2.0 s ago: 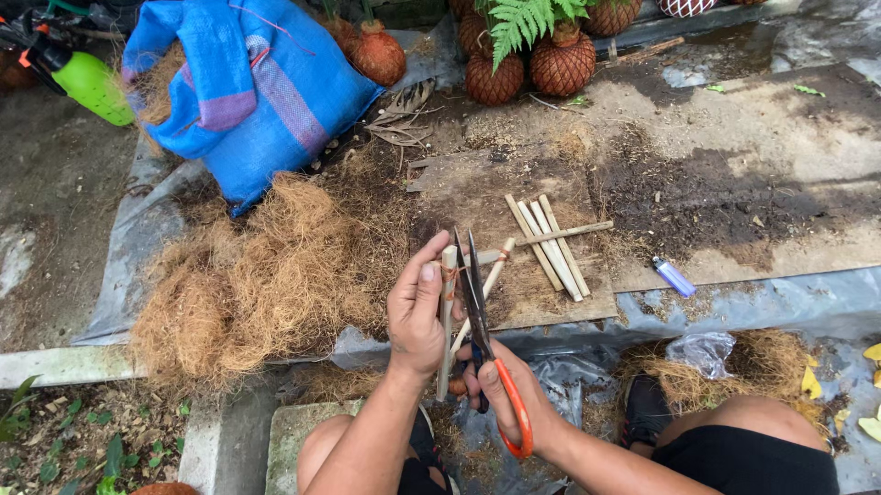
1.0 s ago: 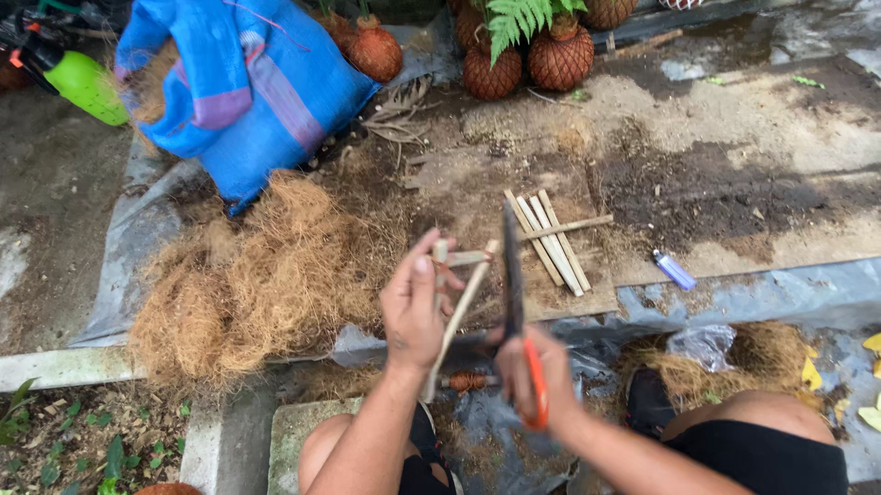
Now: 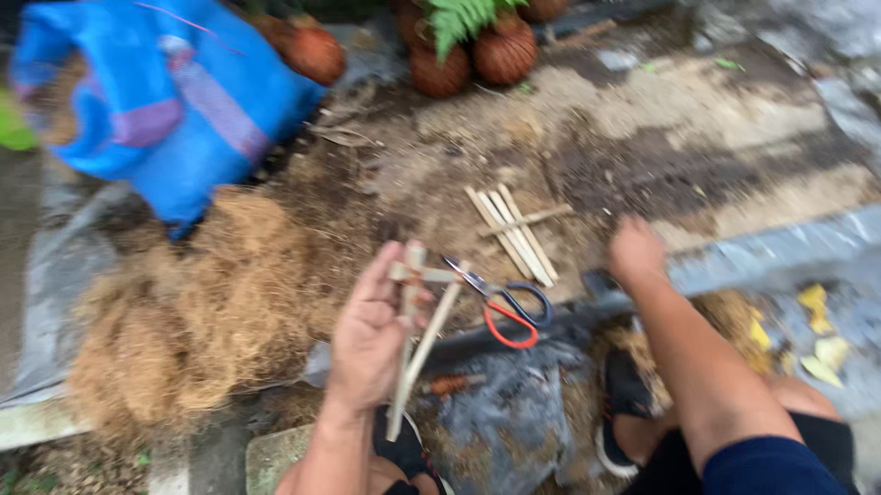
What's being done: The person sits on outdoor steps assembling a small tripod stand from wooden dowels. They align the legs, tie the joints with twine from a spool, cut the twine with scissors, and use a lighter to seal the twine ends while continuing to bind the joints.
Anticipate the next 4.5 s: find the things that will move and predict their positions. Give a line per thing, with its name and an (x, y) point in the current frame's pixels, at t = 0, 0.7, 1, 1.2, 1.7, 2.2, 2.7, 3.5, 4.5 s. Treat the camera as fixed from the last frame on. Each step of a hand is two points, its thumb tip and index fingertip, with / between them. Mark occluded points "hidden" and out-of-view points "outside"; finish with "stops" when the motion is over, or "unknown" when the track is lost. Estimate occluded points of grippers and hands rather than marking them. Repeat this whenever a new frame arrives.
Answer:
wooden stick triangle frame: (420, 323) (443, 305) (454, 297) (464, 307) (462, 303) (464, 304) (462, 302) (424, 267) (421, 267)
purple lighter: hidden (543, 215) (512, 282) (503, 289) (497, 288) (494, 288) (494, 289) (488, 315) (492, 303)
left hand: (413, 318)/(394, 246) (432, 280)/(426, 234) (444, 291)/(440, 248) (449, 296)/(450, 251) (454, 304)/(456, 256) (454, 303)/(457, 256) (455, 305)/(460, 258) (444, 294)/(440, 248) (454, 302)/(455, 257)
right hand: (613, 233)/(621, 205) (540, 218)/(531, 207) (515, 243)/(499, 281) (505, 257)/(494, 293) (504, 259)/(491, 294) (500, 262)/(486, 289) (498, 263)/(483, 289) (490, 280)/(473, 315) (501, 275)/(483, 311)

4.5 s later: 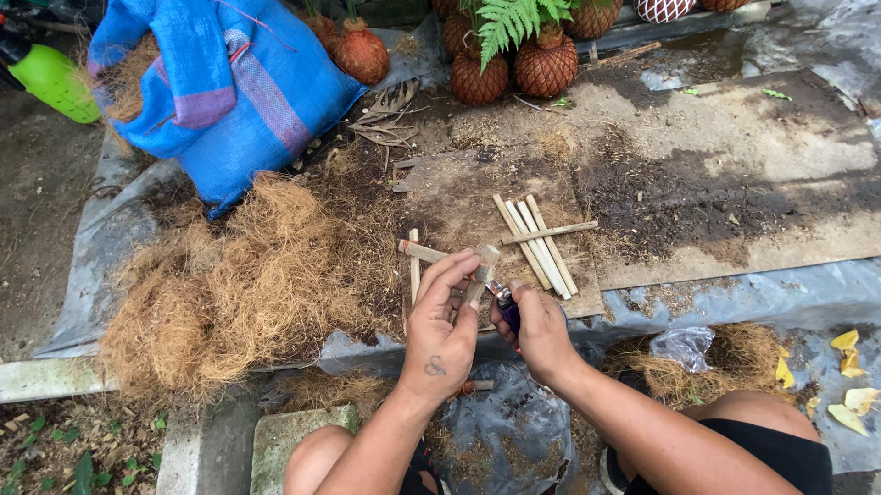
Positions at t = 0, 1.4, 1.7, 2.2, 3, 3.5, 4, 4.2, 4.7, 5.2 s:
wooden stick triangle frame: (443, 267) (468, 352) (469, 360) (470, 364) (457, 320) (424, 275) (531, 206) (529, 215) (410, 305) (476, 351)
purple lighter: (509, 311) (539, 289) (535, 290) (540, 290) (578, 251) (509, 319) (554, 270) (549, 283) (568, 274) (597, 292)
left hand: (472, 305)/(478, 260) (476, 322)/(475, 276) (472, 329)/(476, 283) (472, 343)/(478, 294) (416, 301)/(419, 253) (362, 265)/(350, 219) (441, 264)/(454, 242) (470, 275)/(469, 254) (338, 251)/(361, 254) (432, 257)/(456, 282)
right hand: (520, 284)/(499, 318) (565, 255)/(523, 281) (559, 257)/(519, 283) (566, 260)/(529, 279) (550, 254)/(555, 247) (487, 320)/(477, 301) (527, 264)/(534, 263) (524, 271)/(526, 272) (557, 269)/(568, 265) (559, 233)/(552, 230)

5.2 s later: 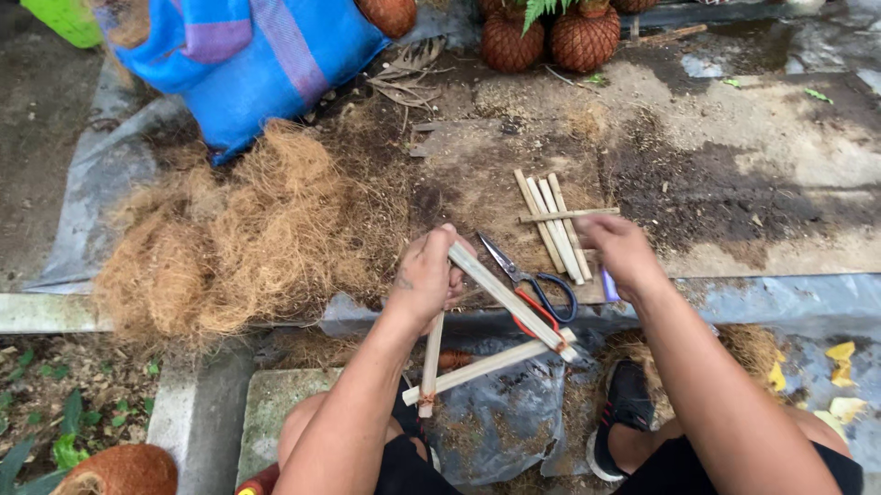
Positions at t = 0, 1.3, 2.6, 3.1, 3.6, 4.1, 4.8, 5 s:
wooden stick triangle frame: (482, 327) (505, 294) (491, 315) (488, 311) (504, 326) (496, 337) (401, 286) (395, 304)
left hand: (446, 228)/(468, 256) (487, 257)/(493, 275) (483, 265)/(494, 254) (498, 251)/(501, 249) (521, 269)/(526, 265) (536, 294)/(526, 280) (426, 254)/(426, 240) (389, 276)/(386, 266)
right hand: (575, 216)/(567, 213) (534, 259)/(520, 237) (507, 288)/(494, 259) (500, 284)/(484, 262) (538, 255)/(523, 251) (527, 269)/(527, 261) (573, 365)/(568, 363) (571, 387)/(575, 393)

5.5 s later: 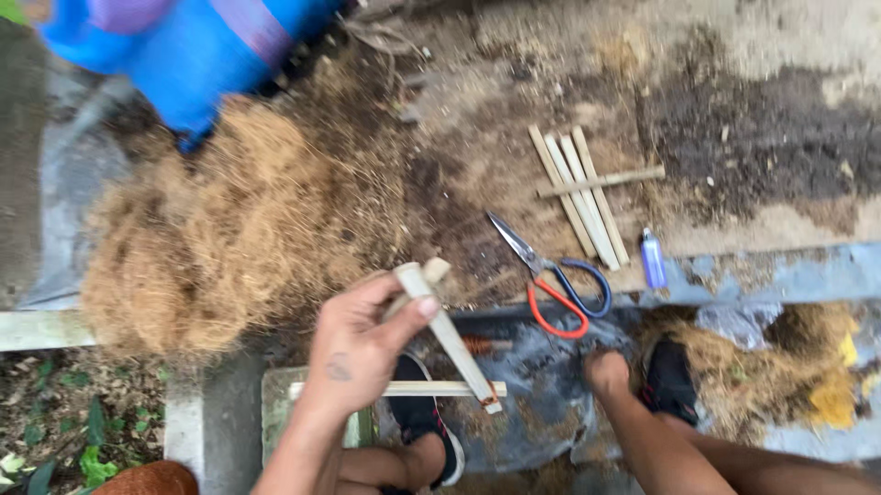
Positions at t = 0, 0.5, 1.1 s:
wooden stick triangle frame: (420, 344) (448, 339) (502, 377)
left hand: (432, 305)/(432, 280) (482, 287)/(489, 252) (556, 317)/(555, 303)
right hand: (577, 349)/(584, 354) (573, 305)/(571, 308) (574, 299)/(562, 282)

